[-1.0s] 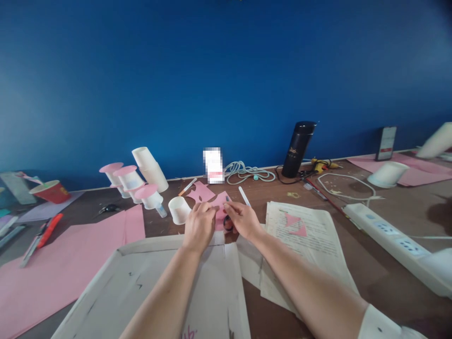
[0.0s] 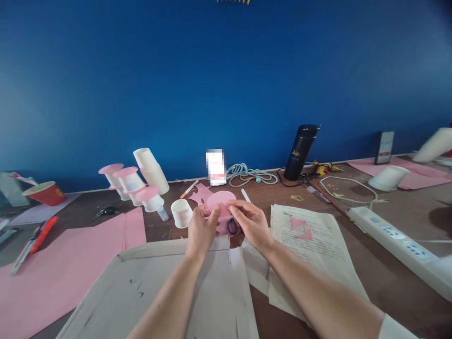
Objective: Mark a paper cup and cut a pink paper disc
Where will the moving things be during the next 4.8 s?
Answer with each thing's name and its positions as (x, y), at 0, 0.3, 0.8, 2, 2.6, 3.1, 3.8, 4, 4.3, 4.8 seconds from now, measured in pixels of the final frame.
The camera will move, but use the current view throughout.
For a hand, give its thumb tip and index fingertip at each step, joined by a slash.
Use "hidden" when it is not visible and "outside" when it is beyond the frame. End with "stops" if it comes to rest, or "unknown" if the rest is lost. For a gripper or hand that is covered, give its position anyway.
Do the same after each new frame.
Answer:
pink paper disc: (221, 202) (220, 203) (222, 201) (224, 204) (220, 203) (226, 205) (233, 208) (233, 208) (228, 206) (218, 201)
left hand: (219, 205)/(211, 207) (224, 209)/(224, 209) (223, 210)/(223, 215) (224, 212)/(224, 220) (220, 211)/(220, 216) (223, 214)/(224, 218) (225, 216)/(231, 211) (224, 217)/(231, 212) (222, 213)/(224, 216) (218, 208)/(217, 208)
right hand: (232, 207)/(227, 203) (231, 208)/(226, 204) (232, 211)/(229, 206) (230, 215)/(230, 217) (231, 214)/(230, 215) (231, 213)/(232, 213) (232, 214)/(232, 215) (231, 212)/(234, 214) (231, 208)/(237, 212) (228, 212)/(230, 215)

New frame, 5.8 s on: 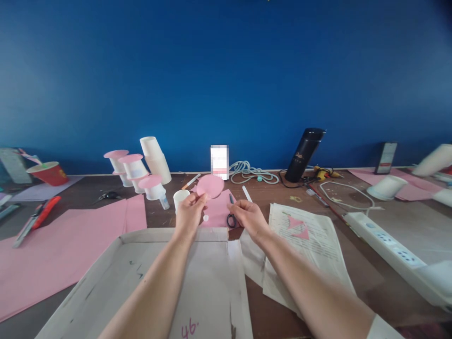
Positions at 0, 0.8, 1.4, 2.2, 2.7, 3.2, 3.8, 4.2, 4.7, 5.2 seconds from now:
pink paper disc: (210, 186) (205, 187) (217, 206) stops
small white adhesive dot: (206, 218) (208, 219) (232, 204) (224, 206) (225, 205) (229, 207) (229, 208) (228, 207) (227, 207) (224, 206)
left hand: (209, 194)/(208, 195) (203, 195)/(204, 199) (211, 210)/(210, 202) (224, 204)/(226, 210) (225, 202)/(228, 207) (228, 206)/(231, 202) (230, 208)/(233, 204) (228, 207)/(230, 204) (228, 206)/(233, 205) (222, 202)/(226, 203)
right hand: (229, 204)/(235, 214) (209, 218)/(209, 218) (232, 206)/(232, 205) (225, 207)/(221, 203) (228, 207)/(222, 200) (230, 209)/(224, 206) (230, 208)/(227, 206) stops

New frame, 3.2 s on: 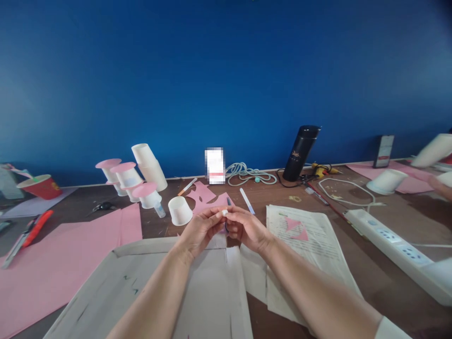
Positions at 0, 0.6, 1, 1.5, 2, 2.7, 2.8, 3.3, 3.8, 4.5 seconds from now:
small white adhesive dot: (225, 213) (225, 214) (224, 213) (223, 213) (219, 212) (223, 215) (222, 216) (223, 219) (222, 222) (223, 223)
left hand: (224, 213)/(227, 208) (226, 214)/(229, 209) (224, 213)/(227, 210) (224, 213)/(229, 210) (218, 209)/(222, 208) (222, 211)/(223, 214) (222, 211)/(224, 213) (223, 212)/(222, 220) (227, 218)/(221, 226) (224, 215)/(220, 224)
right hand: (226, 215)/(221, 212) (225, 214)/(223, 212) (225, 213)/(220, 211) (224, 213)/(221, 212) (225, 211)/(221, 210) (224, 216)/(226, 220) (223, 217)/(226, 221) (221, 218)/(226, 225) (221, 222)/(227, 227) (218, 223)/(227, 228)

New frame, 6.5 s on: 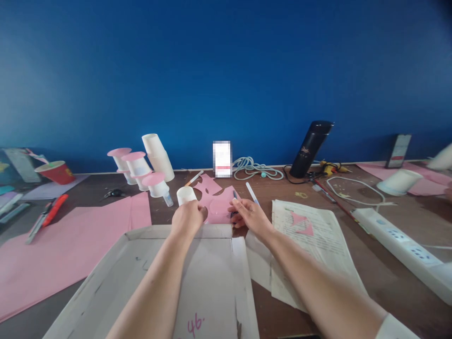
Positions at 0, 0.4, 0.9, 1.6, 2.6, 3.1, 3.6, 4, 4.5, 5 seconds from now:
pink paper disc: (218, 208) (218, 208) (219, 207) (218, 207) (220, 207) (223, 192) (228, 195) (229, 196) stops
left hand: (205, 209)/(202, 214) (207, 203)/(208, 204) (211, 204)/(212, 205) (216, 203)/(213, 202) (216, 209)/(216, 201) (219, 190)/(217, 195) (228, 194)/(226, 199) (229, 196)/(228, 202) (229, 198)/(228, 204) (231, 199)/(231, 203)
right hand: (232, 199)/(230, 206) (236, 195)/(231, 202) (230, 200)/(227, 209) (229, 202)/(228, 213) (229, 202)/(229, 212) (238, 195)/(234, 200) (234, 202)/(233, 203) (233, 205)/(232, 205) stops

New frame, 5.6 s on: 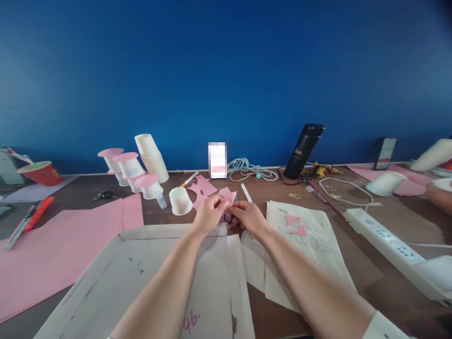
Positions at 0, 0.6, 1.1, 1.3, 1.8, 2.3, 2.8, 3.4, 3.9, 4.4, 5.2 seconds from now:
left hand: (227, 202)/(228, 207) (228, 203)/(228, 208) (228, 203)/(227, 209) (226, 201)/(223, 210) (222, 199)/(221, 204) (222, 200)/(222, 204) (221, 201)/(222, 207) (220, 203)/(222, 207) (218, 199)/(219, 203) (220, 202)/(221, 205) (220, 203)/(220, 205)

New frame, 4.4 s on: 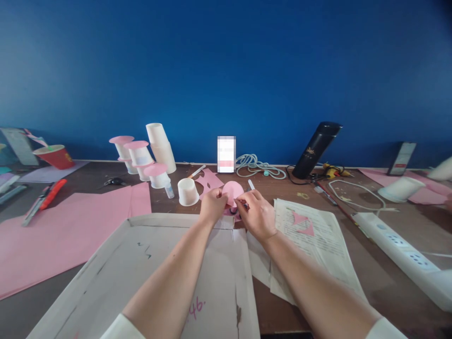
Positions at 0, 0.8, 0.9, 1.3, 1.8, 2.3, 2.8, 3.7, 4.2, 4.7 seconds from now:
pink paper disc: (232, 193) (233, 193) (232, 193) (233, 193) (233, 193) (233, 193) (232, 192) (230, 185) (230, 186) (224, 181)
left hand: (228, 196)/(228, 198) (228, 197)/(228, 199) (227, 196)/(228, 199) (227, 198)/(228, 201) (229, 199)/(229, 201) (229, 201)/(229, 201) (227, 198)/(228, 199) (228, 190)/(226, 191) (228, 191)/(226, 191) (225, 185)/(222, 187)

